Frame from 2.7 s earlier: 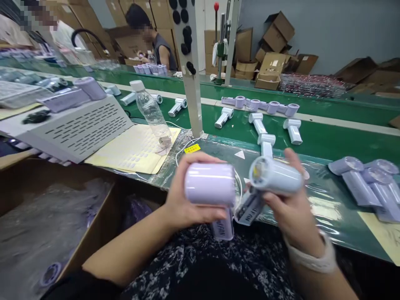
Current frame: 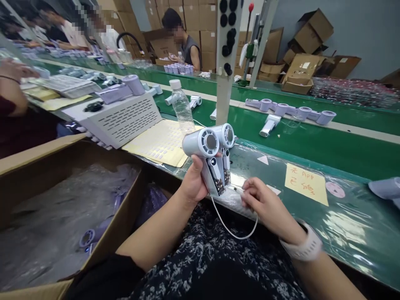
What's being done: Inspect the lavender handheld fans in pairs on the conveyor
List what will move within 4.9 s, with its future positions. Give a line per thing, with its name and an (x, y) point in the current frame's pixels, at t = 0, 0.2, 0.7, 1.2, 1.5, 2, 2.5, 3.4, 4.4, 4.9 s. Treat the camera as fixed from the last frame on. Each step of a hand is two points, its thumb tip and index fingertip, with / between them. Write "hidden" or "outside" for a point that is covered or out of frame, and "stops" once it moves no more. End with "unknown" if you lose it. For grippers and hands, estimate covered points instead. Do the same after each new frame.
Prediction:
pale blue handheld fan: (208, 157) (204, 156) (209, 160) (198, 164) (200, 165) (196, 155) (226, 180) (234, 183) (222, 177) (148, 221)
pale blue handheld fan: (225, 148) (221, 145) (225, 150) (222, 151) (224, 151) (211, 146) (243, 161) (246, 161) (239, 169) (171, 213)
white charging cable: (238, 238) (231, 240) (229, 237) (229, 236) (233, 234) (279, 174) stops
left hand: (196, 151)/(220, 157) (185, 145)/(217, 159) (193, 154)/(222, 167) (177, 163)/(216, 172) (182, 168)/(220, 175) (178, 158)/(212, 165) (207, 192)/(235, 194) (218, 204)/(240, 199) (201, 174)/(230, 188) (131, 211)/(165, 213)
right hand: (240, 189)/(240, 189) (232, 202)/(232, 207) (230, 196)/(228, 211) (233, 191)/(235, 214) (235, 191)/(235, 212) (261, 187)/(261, 199) (248, 179)/(244, 170) (254, 177)/(249, 178) (254, 186)/(249, 192) (307, 150)/(315, 157)

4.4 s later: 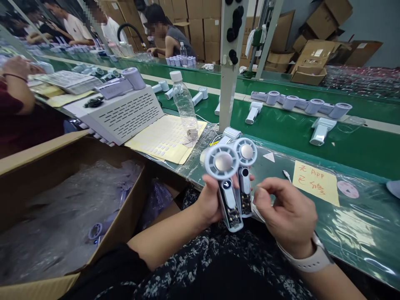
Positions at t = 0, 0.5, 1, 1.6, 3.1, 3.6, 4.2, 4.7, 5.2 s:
pale blue handheld fan: (226, 182) (147, 224) (170, 180) (169, 170) (128, 187) (149, 185) (175, 184) (193, 194) (193, 197)
pale blue handheld fan: (244, 171) (172, 213) (189, 169) (190, 158) (143, 170) (166, 171) (194, 172) (214, 182) (214, 184)
pale blue handheld fan: (319, 132) (319, 132) (324, 123) hidden (256, 146) stops
pale blue handheld fan: (327, 127) (327, 127) (332, 121) hidden (273, 144) stops
thin metal blade: hidden hidden hidden hidden hidden hidden (277, 182) (244, 187) (253, 190)
left hand: (202, 176)/(234, 190) (132, 211)/(166, 213) (147, 178)/(182, 185) (148, 159)/(184, 175) (111, 182)/(146, 174) unknown
right hand: (260, 189)/(255, 195) (318, 148)/(327, 156) (302, 130)/(309, 127) unknown

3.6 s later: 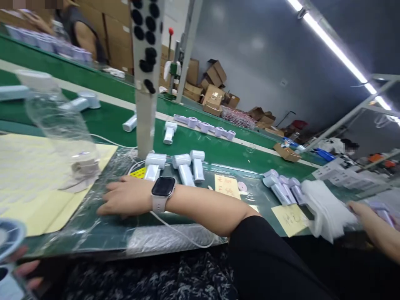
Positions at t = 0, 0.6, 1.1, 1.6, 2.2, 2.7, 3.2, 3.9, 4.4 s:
pale blue handheld fan: hidden (71, 268) (114, 284) outside outside outside outside hidden outside
thin metal blade: hidden (203, 214) (174, 235) (184, 229) (163, 243) (163, 244) (159, 258) (96, 173) hidden
right hand: (101, 200)/(125, 202) (198, 214)/(192, 218) (179, 248)/(177, 231) (172, 239)/(167, 243) (162, 250)/(164, 266) (162, 251)/(164, 266) (157, 262)/(164, 288) (91, 189)/(101, 200) (46, 210)/(62, 220)

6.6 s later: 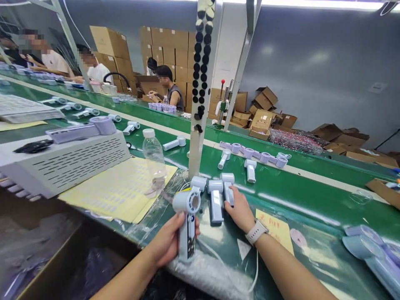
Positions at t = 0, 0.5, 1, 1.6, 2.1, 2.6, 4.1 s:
pale blue handheld fan: (188, 218) (185, 219) (236, 262) (184, 222) (172, 218) (171, 230) (144, 228)
white charging cable: (255, 279) (255, 279) (255, 279) outside outside outside (265, 262)
pale blue handheld fan: (228, 188) (207, 219) (229, 225) (203, 223) (192, 216) (191, 224) (170, 219)
left hand: (188, 212)/(193, 218) (176, 212)/(196, 213) (242, 280)/(235, 256) (157, 209)/(195, 225) (152, 208)/(187, 226) (146, 226)/(189, 238) (114, 229)/(151, 243)
right hand: (228, 202)/(229, 187) (234, 222)/(233, 222) (233, 223)/(237, 221) (199, 279)/outside (195, 286)/outside (207, 266)/(204, 292) unknown

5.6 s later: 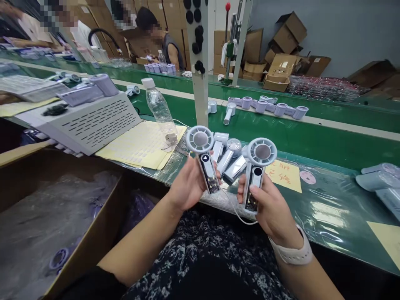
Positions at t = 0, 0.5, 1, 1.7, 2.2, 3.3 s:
pale blue handheld fan: (204, 156) (207, 173) (214, 171) (214, 170) (215, 173) (215, 182)
pale blue handheld fan: (258, 171) (254, 178) (252, 176) (252, 179) (251, 180) (250, 192)
left hand: (202, 158)/(213, 155) (216, 193)/(218, 175) (221, 194)/(221, 178) (220, 184)/(218, 178) (222, 183)/(217, 176) (216, 178)/(231, 184)
right hand: (249, 182)/(247, 178) (245, 191)/(240, 183) (246, 189)/(240, 184) (250, 184)/(240, 184) (247, 185)/(240, 183) (256, 181)/(243, 189)

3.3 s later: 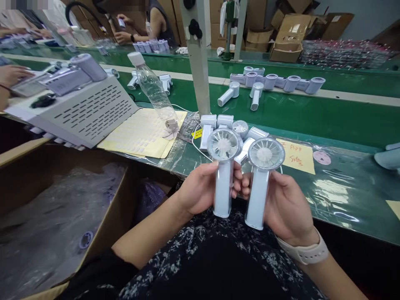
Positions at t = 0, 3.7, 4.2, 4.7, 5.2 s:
white charging cable: (195, 148) (195, 148) (195, 148) (195, 148) (253, 209)
pair of pale blue handheld fans: hidden (266, 99) (282, 113) (257, 181) (211, 174)
right hand: (268, 164)/(253, 174) (256, 107)/(261, 106) (288, 116)/(282, 129) (286, 196)/(249, 205) (261, 171)/(266, 174)

